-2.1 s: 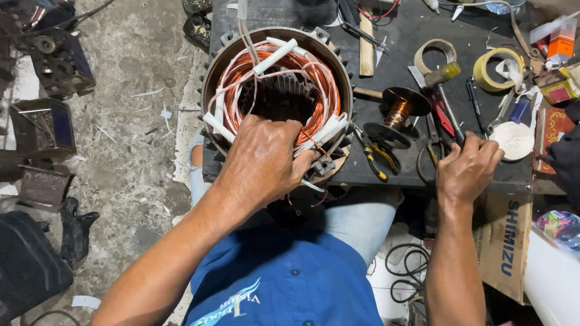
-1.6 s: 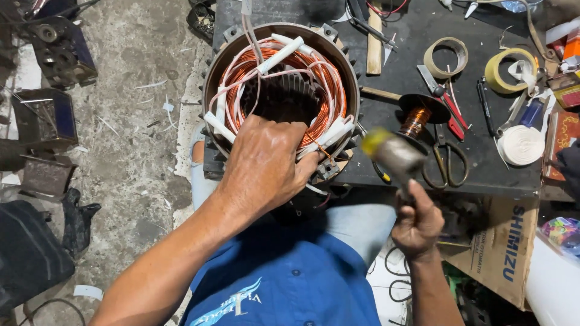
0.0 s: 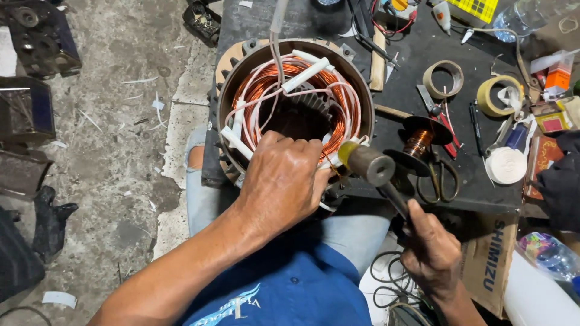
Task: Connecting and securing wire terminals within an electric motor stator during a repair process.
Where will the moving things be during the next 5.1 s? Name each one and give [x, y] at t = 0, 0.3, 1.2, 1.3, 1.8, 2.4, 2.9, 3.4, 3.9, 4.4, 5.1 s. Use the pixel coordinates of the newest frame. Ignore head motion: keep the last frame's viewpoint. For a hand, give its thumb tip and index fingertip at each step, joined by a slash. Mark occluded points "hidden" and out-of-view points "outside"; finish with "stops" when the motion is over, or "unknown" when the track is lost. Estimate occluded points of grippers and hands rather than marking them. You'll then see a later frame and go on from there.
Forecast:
yellow-faced mallet: [382, 181] [432, 189] [421, 186] [390, 179] [424, 152] [395, 152] [385, 156] stops
yellow-handled needle-nose pliers: [392, 180] [392, 180] [392, 180] [392, 180] [392, 180] [392, 180] [385, 169] [378, 176] [412, 179] [385, 160] [375, 183]
right hand: [409, 244]/[412, 208] [423, 235]/[432, 215] [450, 229]/[434, 227] [433, 251]/[424, 201] [436, 190]/[444, 173] [382, 183]/[392, 167] [369, 183]/[386, 169] [376, 186]/[384, 172] [426, 152]/[428, 145] [414, 123]/[403, 122] [396, 172]/[402, 175]

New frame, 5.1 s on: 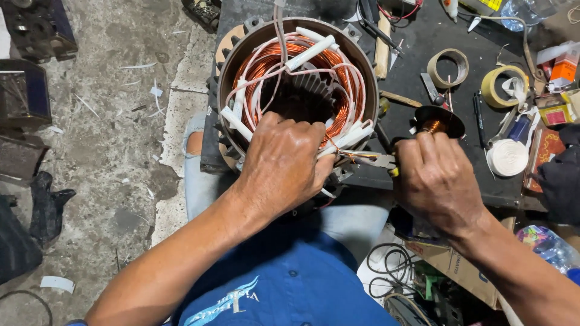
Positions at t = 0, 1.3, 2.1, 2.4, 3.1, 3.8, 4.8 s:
yellow-handled needle-nose pliers: [385, 162] [363, 141] [383, 149] [374, 182] [386, 154] [376, 157] [376, 157]
motor stator with copper windings: [297, 96] [292, 100] [294, 98] [294, 100] [296, 103] [303, 105] [305, 108]
left hand: [325, 152]/[312, 148] [320, 155]/[313, 129] [323, 156]/[318, 126] [321, 156]/[316, 127] [325, 160]/[319, 151] [346, 160]/[338, 126] [313, 152]/[333, 123]
right hand: [402, 155]/[408, 159] [409, 149]/[423, 137] [428, 157]/[433, 162] [369, 214]/[392, 222] [379, 165]/[390, 157] [370, 176]/[380, 157] [373, 186]/[386, 182]

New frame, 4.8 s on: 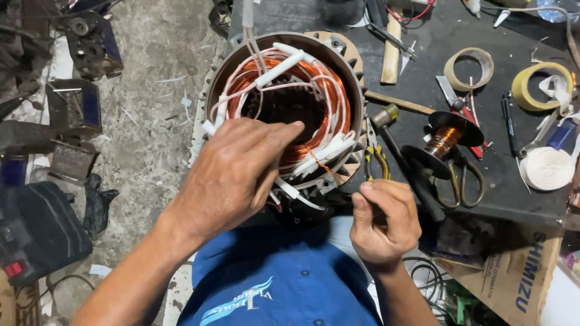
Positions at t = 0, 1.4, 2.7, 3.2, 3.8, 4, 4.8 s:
red lead wire with white sleeve and ring terminal: [312, 205] [307, 206] [277, 217] [258, 208] [276, 195] [272, 225] [254, 234]
bunch of lead wires with ring terminals: [276, 206] [280, 204] [287, 218] [250, 209] [250, 209] [250, 209] [259, 244]
left hand: [279, 158]/[296, 128] [271, 199]/[269, 190] [286, 208]/[289, 195] [222, 178]/[211, 162] [241, 199]/[241, 194] [267, 203]/[270, 188] [287, 217]/[300, 214]
right hand: [352, 193]/[364, 189] [299, 202]/[305, 192] [277, 216]/[287, 198] [322, 169]/[327, 151] [296, 199]/[302, 194] [299, 213]/[301, 194] [296, 219]/[289, 211]

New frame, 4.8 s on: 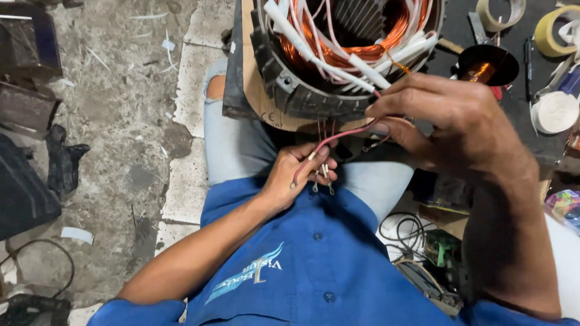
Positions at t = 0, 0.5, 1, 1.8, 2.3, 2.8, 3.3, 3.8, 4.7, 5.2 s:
red lead wire with white sleeve and ring terminal: [355, 130] [346, 135] [336, 96] [355, 32] [387, 43] [373, 76] [385, 85] [347, 65] [386, 89] [364, 51]
bunch of lead wires with ring terminals: [324, 163] [315, 162] [307, 152] [310, 135] hidden hidden hidden [331, 186] [319, 108] [317, 118]
left hand: [323, 153]/[332, 152] [319, 159]/[318, 122] [319, 138]/[325, 131] [320, 148]/[320, 143] [313, 185]/[317, 166] [304, 196]/[322, 195] [317, 196]/[324, 185] [321, 195]/[323, 184] [327, 135]/[332, 128] [324, 133]/[332, 116]
right hand: [381, 127]/[375, 117] [381, 137]/[377, 122] [386, 95]/[363, 85] [390, 74]/[377, 65] [396, 99]/[391, 88] [389, 117]/[354, 101] [408, 123]/[360, 112] [378, 101]/[393, 113] [411, 115]/[380, 114] [395, 61]/[397, 47]

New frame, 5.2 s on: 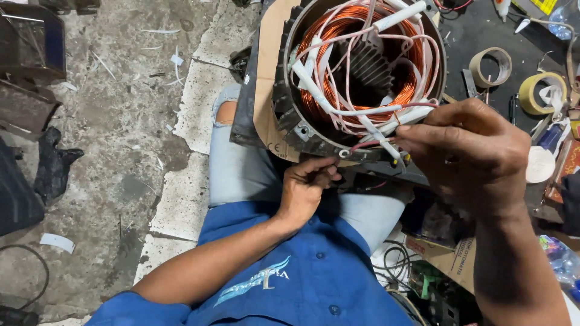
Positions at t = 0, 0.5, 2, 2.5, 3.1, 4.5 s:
red lead wire with white sleeve and ring terminal: [381, 138] [375, 139] [348, 120] [344, 115] [342, 117] [408, 153]
left hand: [327, 177]/[335, 163] [329, 177]/[334, 164] [316, 168]/[318, 156] [316, 171]/[316, 159] [322, 167]/[322, 161] [301, 211]/[320, 209]
right hand: [403, 140]/[406, 132] [390, 143]/[386, 138] [373, 140]/[357, 131] [367, 146]/[352, 137] [366, 158]/[367, 152] [377, 176]/[387, 152]

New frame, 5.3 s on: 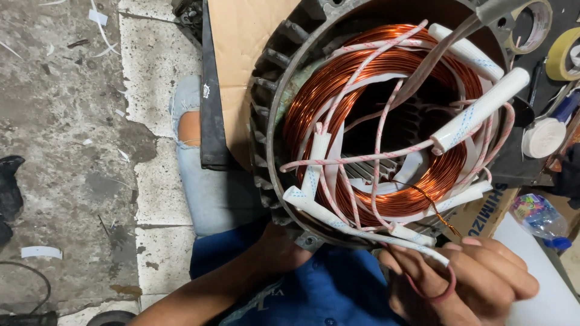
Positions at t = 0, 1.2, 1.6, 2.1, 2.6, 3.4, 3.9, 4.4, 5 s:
red lead wire with white sleeve and ring terminal: [448, 283] [430, 276] [413, 269] [410, 262] [422, 266] [416, 247] [408, 228] [393, 230] [352, 217]
bunch of lead wires with ring terminals: hidden hidden [338, 256] [339, 239] [344, 232] [335, 222] [329, 214] [329, 222] [315, 208]
left hand: [316, 237]/[328, 225] [296, 236]/[317, 205] [295, 250]/[328, 205] [335, 222]/[351, 204] [331, 219]/[343, 207] [321, 207]/[327, 204] [315, 208]/[318, 189] [314, 214]/[321, 199] [297, 211]/[302, 210]
right hand: [381, 259]/[405, 256] [385, 267]/[405, 284] [370, 271]/[382, 257] [368, 276]/[384, 264] [401, 307]/[410, 295] [412, 283]/[439, 289] [415, 267]/[439, 280] [409, 272]/[423, 277] [336, 275]/[338, 269]

